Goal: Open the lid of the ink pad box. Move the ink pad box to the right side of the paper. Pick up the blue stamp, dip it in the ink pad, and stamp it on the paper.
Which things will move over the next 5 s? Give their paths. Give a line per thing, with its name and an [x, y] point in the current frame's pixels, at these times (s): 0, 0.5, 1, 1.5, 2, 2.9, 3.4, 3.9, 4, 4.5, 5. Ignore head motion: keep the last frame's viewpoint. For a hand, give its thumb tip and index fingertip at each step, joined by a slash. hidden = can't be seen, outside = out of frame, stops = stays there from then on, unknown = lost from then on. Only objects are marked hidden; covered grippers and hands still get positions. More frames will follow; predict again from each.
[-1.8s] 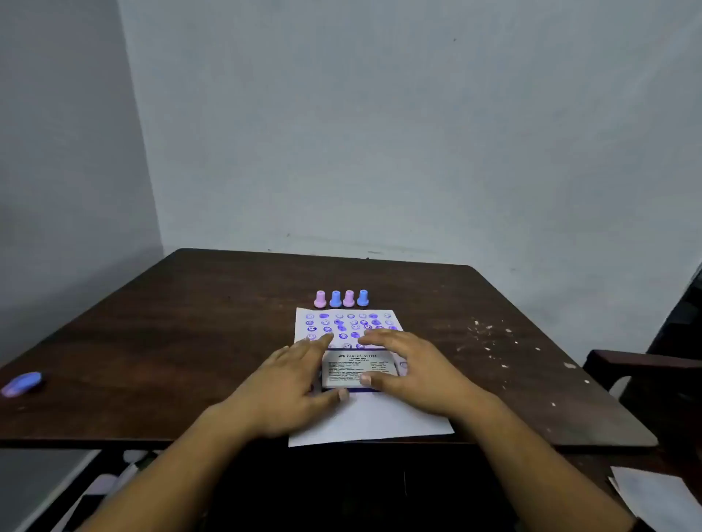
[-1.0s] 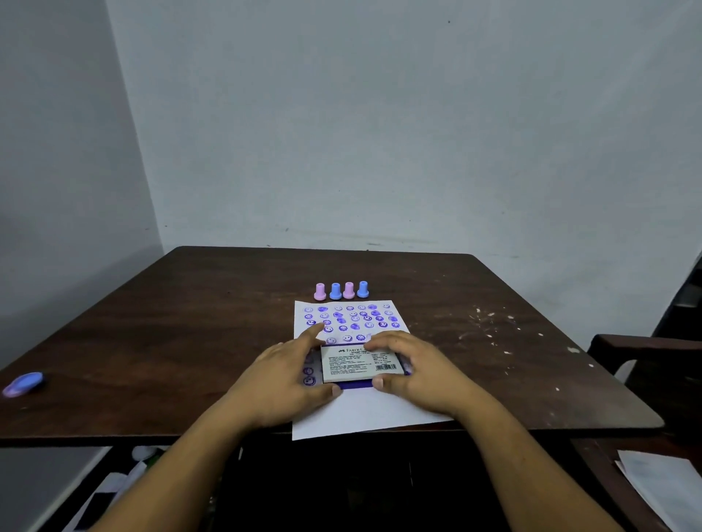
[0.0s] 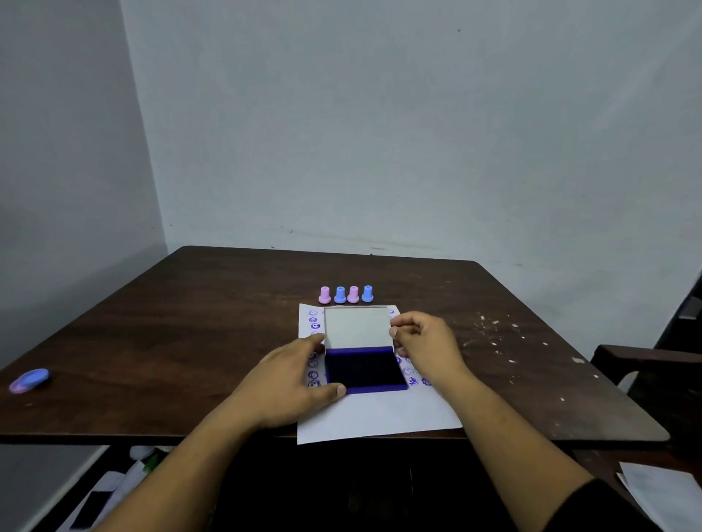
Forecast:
purple ink pad box with lid: [363, 358] [363, 359] [363, 360] [368, 359] [426, 354] [424, 348] stops
blue stamp: [367, 294] [367, 294] [367, 294] [367, 294] [367, 294] [367, 294] [367, 294] [363, 292] [363, 293] [365, 289] [420, 300]
left hand: [344, 384]/[328, 330] [344, 382]/[325, 339] [347, 389]/[324, 342] [331, 394]/[319, 347] [330, 395]/[318, 347] [330, 391]/[313, 346] stops
right hand: [396, 331]/[391, 327] [399, 334]/[389, 332] [372, 353]/[378, 328] [379, 392]/[377, 318] [453, 383]/[450, 319] [455, 328]/[456, 299] [387, 293]/[388, 282] [369, 290]/[366, 281] [370, 289]/[367, 280] [373, 284]/[367, 280] [429, 299]/[426, 295]

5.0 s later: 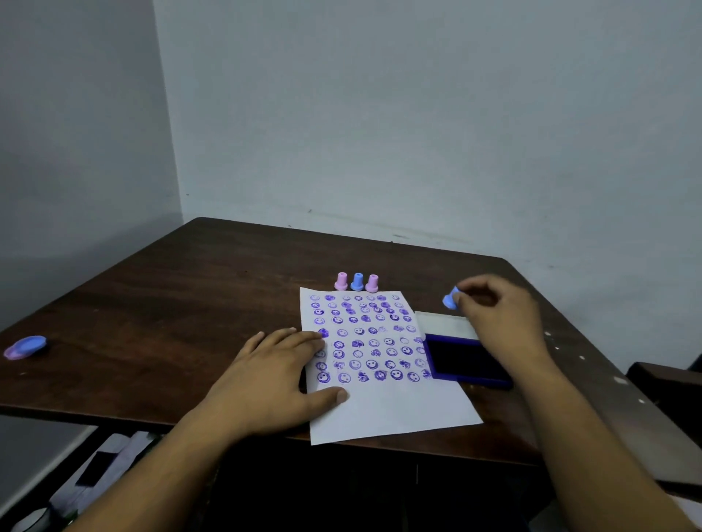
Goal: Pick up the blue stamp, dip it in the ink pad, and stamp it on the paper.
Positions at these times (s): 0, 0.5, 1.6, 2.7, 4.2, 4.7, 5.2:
blue stamp: [452, 298] [462, 346] [453, 351] [326, 385] [335, 374] [388, 289] [396, 269]
left hand: [342, 390]/[327, 334] [345, 391]/[330, 337] [322, 363]/[330, 341] [305, 358]/[327, 340] stops
right hand: [459, 297]/[457, 293] [461, 343]/[462, 342] [450, 346]/[454, 344] [330, 379]/[328, 379] [339, 374]/[340, 363] [392, 288]/[396, 273] [399, 264]/[401, 255]

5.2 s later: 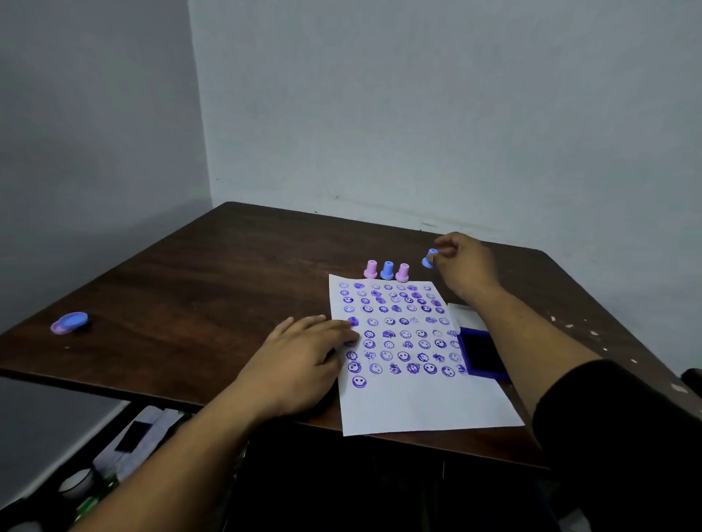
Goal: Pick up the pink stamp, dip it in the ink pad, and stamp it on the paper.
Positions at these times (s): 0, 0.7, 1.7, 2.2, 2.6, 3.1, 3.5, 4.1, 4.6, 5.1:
blue stamp: [430, 259] [420, 270] stops
pink stamp: [403, 272] [403, 272] [402, 272] [406, 259] [445, 303] [488, 345] [488, 343] [486, 345] [485, 346] [395, 364]
left hand: [340, 348]/[360, 327] [341, 346]/[361, 326] [353, 360]/[359, 327] stops
right hand: [433, 254]/[435, 244] [422, 267]/[427, 253] [401, 271]/[400, 256] [409, 258]/[410, 251] [451, 304]/[454, 302] [488, 345]/[487, 348] [479, 343]/[487, 349] [484, 342]/[485, 344] [485, 342]/[488, 345] [393, 364]/[400, 352]

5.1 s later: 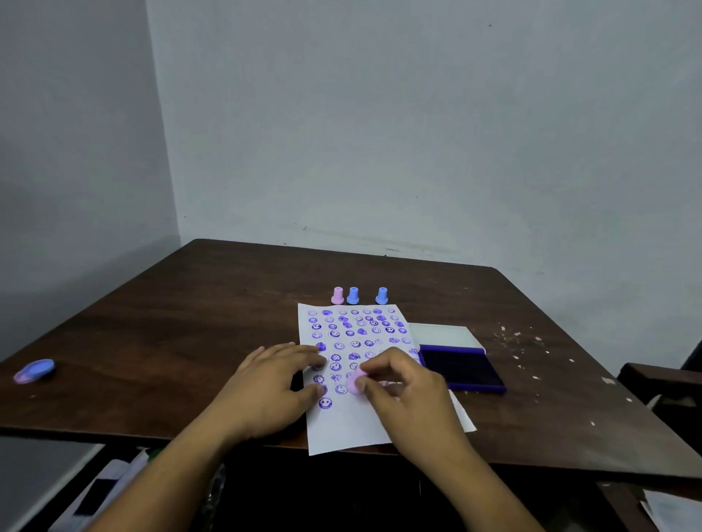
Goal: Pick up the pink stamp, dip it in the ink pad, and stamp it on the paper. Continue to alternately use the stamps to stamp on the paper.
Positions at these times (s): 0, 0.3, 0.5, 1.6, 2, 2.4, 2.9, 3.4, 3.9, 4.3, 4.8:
purple ink pad box with lid: [456, 359] [456, 359] [456, 359] [456, 359] [456, 359] [456, 359] [456, 359] [456, 359] [422, 350] [439, 342] [442, 342]
pink stamp: [356, 381] [351, 393] [349, 395] [349, 398] [358, 359] [372, 279] [367, 295] stops
right hand: [357, 381]/[362, 369] [351, 392]/[354, 382] [346, 393]/[351, 385] [364, 399]/[350, 389] [359, 356]/[361, 353] [380, 277]/[375, 269] [367, 294]/[368, 277] [373, 289]/[374, 267] [403, 364]/[416, 342] [430, 363]/[427, 355] [428, 342]/[425, 336]

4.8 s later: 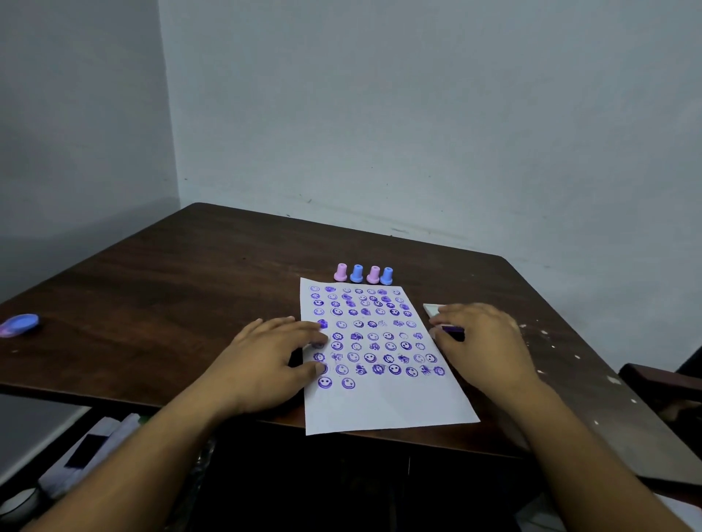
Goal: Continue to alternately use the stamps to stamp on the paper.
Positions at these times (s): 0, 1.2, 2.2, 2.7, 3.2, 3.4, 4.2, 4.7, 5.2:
purple ink pad box with lid: [452, 328] hidden [494, 353] stops
blue stamp: [356, 273] [364, 257] [468, 344] [469, 343] [469, 343] [468, 343] [407, 343] [372, 374] [368, 378]
right hand: [434, 327]/[430, 321] [369, 259]/[364, 249] [470, 343]/[472, 342] [477, 344]/[472, 342] [478, 343]/[473, 339] [473, 343]/[472, 341] [408, 344]/[414, 341] [375, 373]/[378, 367] [370, 375]/[375, 370]

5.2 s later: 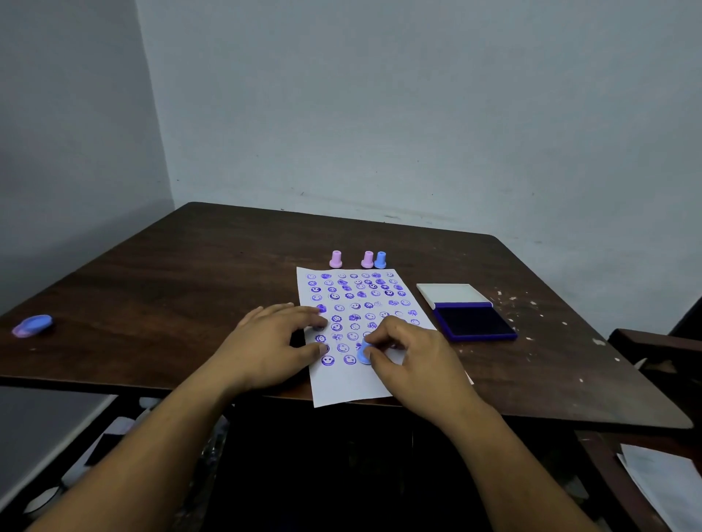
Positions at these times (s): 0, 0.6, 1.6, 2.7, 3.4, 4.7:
blue stamp: [365, 352] [368, 352] [379, 264] [352, 258] [350, 258] [348, 262]
right hand: [367, 350]/[371, 344] [405, 358]/[370, 348] [382, 263]/[386, 261] [360, 255]/[348, 236] [348, 262]/[347, 238] [338, 247]/[332, 237]

